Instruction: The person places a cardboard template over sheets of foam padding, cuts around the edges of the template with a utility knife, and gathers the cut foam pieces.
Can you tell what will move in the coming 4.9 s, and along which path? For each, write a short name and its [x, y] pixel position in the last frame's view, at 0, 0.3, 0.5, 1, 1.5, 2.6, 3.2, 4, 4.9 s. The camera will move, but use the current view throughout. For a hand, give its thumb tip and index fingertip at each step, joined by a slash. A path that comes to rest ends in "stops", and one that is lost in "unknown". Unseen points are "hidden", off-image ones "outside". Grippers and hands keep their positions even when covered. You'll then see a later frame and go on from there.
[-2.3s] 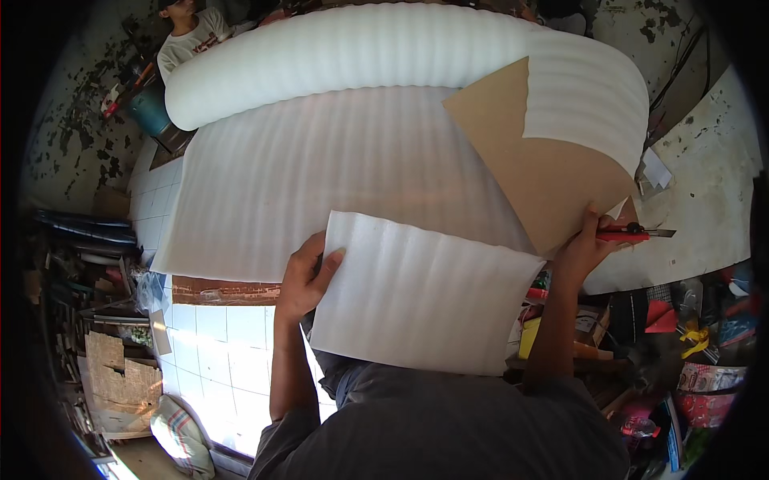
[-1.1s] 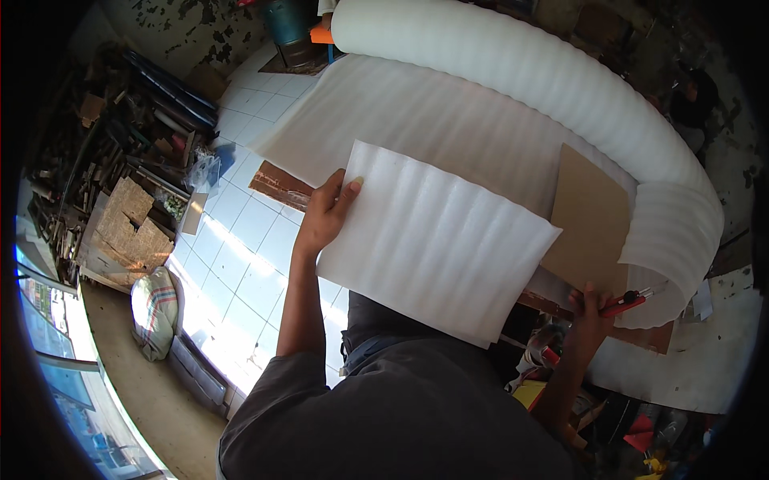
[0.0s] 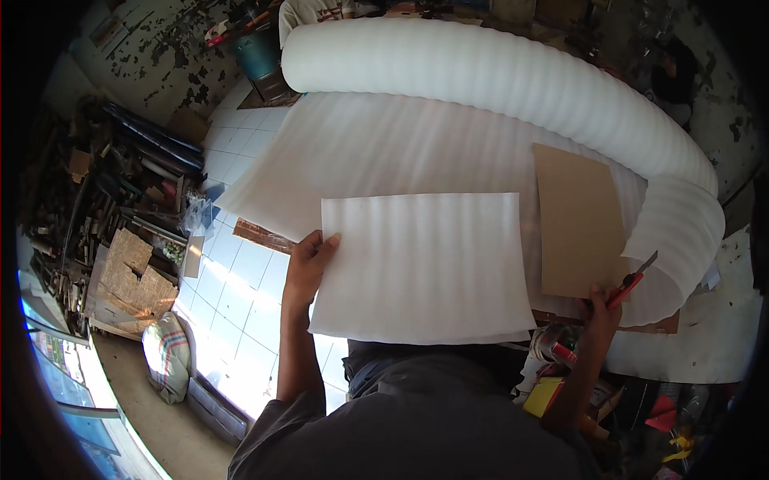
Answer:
brown cardboard template: [579, 223] [583, 224] [572, 217] [511, 205] stops
red utility knife: [630, 283] [636, 284] [625, 281] [547, 258] [639, 260] [667, 364] [672, 349] [655, 307] [566, 244]
white rectangular foam pieces: [421, 266] [423, 278] [419, 280] [378, 277] [316, 278] [575, 223] [632, 235] [608, 218] [608, 218]
left hand: [335, 235]/[340, 246] [334, 246]/[341, 255] [334, 245]/[340, 252] [288, 249]/[294, 241] [206, 259]/[211, 246] [472, 194]/[468, 174] [583, 202]/[574, 193] [455, 222]/[438, 205] [442, 241]/[439, 220]
right hand: [596, 286]/[604, 292] [601, 287]/[610, 294] [587, 280]/[597, 292] [516, 288]/[533, 294] [621, 261]/[613, 261] [670, 347]/[666, 341] [672, 333]/[665, 327] [641, 316]/[633, 314] [551, 260]/[569, 268]

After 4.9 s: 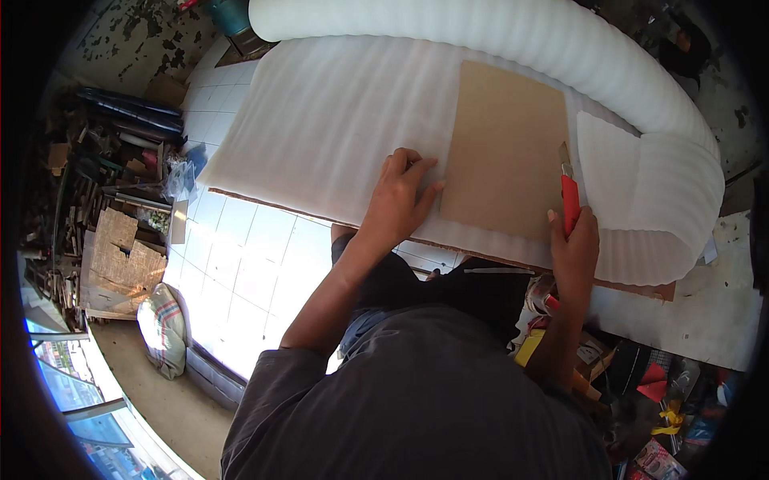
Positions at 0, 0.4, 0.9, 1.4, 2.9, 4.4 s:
brown cardboard template: [507, 150] [499, 149] [372, 133] [292, 121] [281, 132] [278, 132]
red utility knife: [568, 194] [581, 186] [449, 158] [326, 147] [322, 161] [314, 169]
left hand: [435, 184]/[432, 161] [444, 185]/[430, 160] [318, 172]/[300, 157] [255, 158]/[239, 149] [243, 180]/[224, 170] [243, 177]/[207, 180]
right hand: [553, 210]/[571, 221] [554, 208]/[571, 210] [434, 190]/[445, 180] [326, 180]/[338, 169] [329, 187]/[333, 175] [324, 190]/[318, 164]

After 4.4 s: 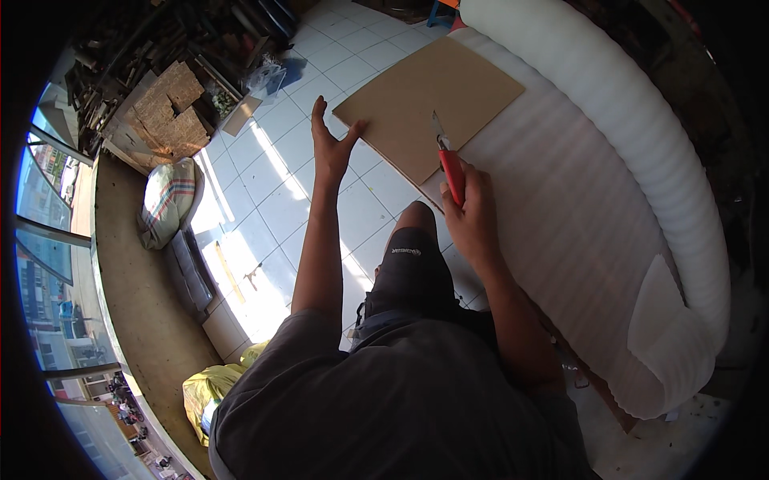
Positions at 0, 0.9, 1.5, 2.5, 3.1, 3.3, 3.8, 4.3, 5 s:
red utility knife: [448, 162] [440, 162] [441, 160] [436, 157] [444, 151] [487, 161] [608, 224] [564, 102] [468, 41]
left hand: [364, 120]/[322, 99] [358, 124]/[342, 117] [356, 126]/[338, 117] [342, 93]/[312, 76] [472, 82]/[459, 66] [478, 89]/[460, 67] [489, 96]/[479, 69] stops
right hand: [445, 186]/[455, 160] [443, 191]/[449, 156] [442, 187]/[448, 158] [436, 186]/[444, 158] [439, 183]/[449, 172] [461, 174]/[462, 172] [593, 241]/[590, 247] [572, 114]/[570, 113] [472, 44]/[462, 36]

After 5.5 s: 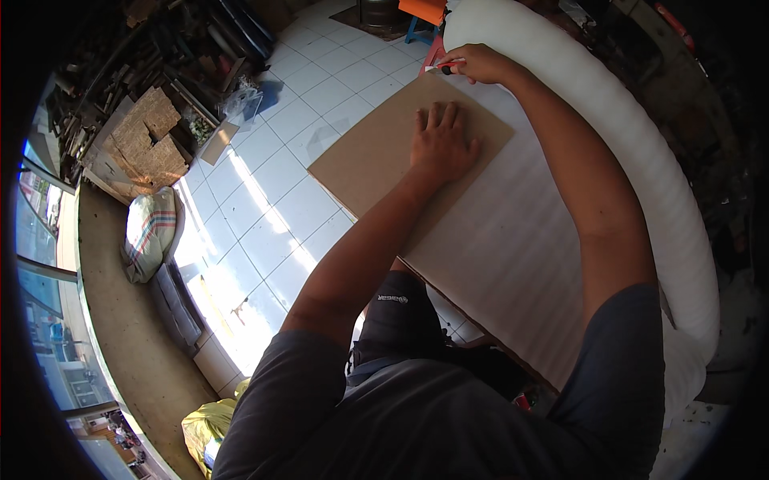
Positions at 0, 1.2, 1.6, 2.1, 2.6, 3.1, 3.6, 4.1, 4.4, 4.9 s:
red utility knife: [447, 66] [484, 93] [502, 107] [510, 112] [479, 91] [477, 94] [489, 101] [490, 99] [488, 101] [499, 109]
right hand: [454, 69]/[443, 65] [492, 100]/[479, 90] [514, 114]/[500, 105] [518, 118]/[506, 110] [488, 99]/[477, 88] [487, 100]/[475, 89] [497, 110]/[487, 100] [498, 106]/[486, 95] [496, 109]/[485, 98] [510, 115]/[496, 106]

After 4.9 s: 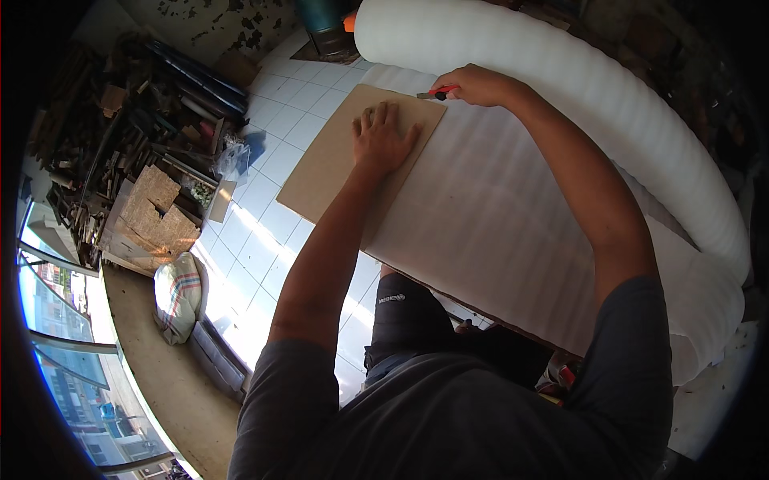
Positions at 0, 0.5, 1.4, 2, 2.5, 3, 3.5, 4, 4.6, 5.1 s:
red utility knife: [439, 92] [452, 94] [462, 96] [461, 98] [469, 103] [475, 119] [454, 125] [445, 122] [443, 120] [489, 145]
left hand: [421, 127]/[392, 102] [422, 127]/[392, 101] [418, 127]/[391, 102] [417, 126]/[389, 102] [417, 126]/[390, 102] [416, 123]/[416, 103] [424, 121]/[429, 104] stops
right hand: [450, 94]/[436, 91] [465, 98]/[451, 95] [476, 99]/[462, 95] [475, 101]/[461, 96] [479, 106]/[469, 98] [471, 132]/[483, 112] [442, 141]/[460, 120] [426, 126]/[433, 130] [435, 136]/[430, 144] [476, 166]/[481, 161]

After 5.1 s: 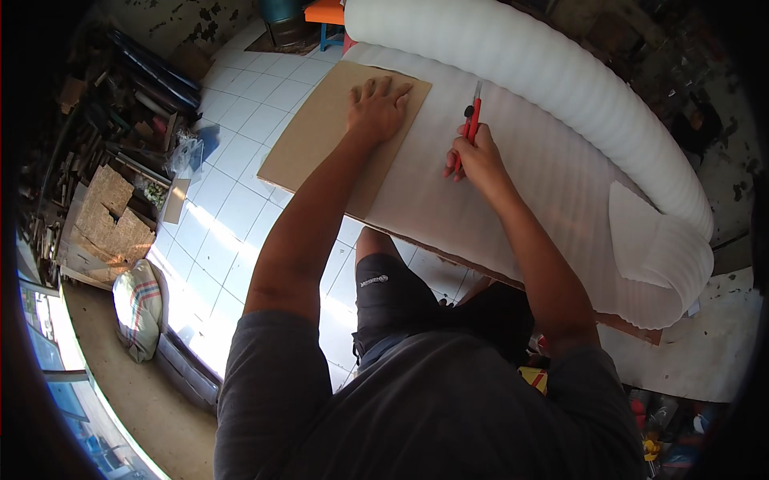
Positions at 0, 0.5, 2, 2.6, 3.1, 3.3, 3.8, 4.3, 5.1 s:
red utility knife: [471, 120] [591, 202] [574, 249] [568, 241] [568, 239] [566, 242] [564, 245] [573, 233] [438, 134]
left hand: [405, 98]/[407, 82] [403, 99]/[406, 84] [393, 127]/[387, 112] [393, 133]/[387, 121] unknown
right hand: [459, 139]/[462, 135] [580, 210]/[589, 222] [567, 254]/[578, 259] [564, 245]/[574, 251] [564, 246]/[573, 252] [562, 248]/[571, 251] [562, 252]/[571, 257] [560, 237]/[560, 246] [429, 146]/[437, 152]

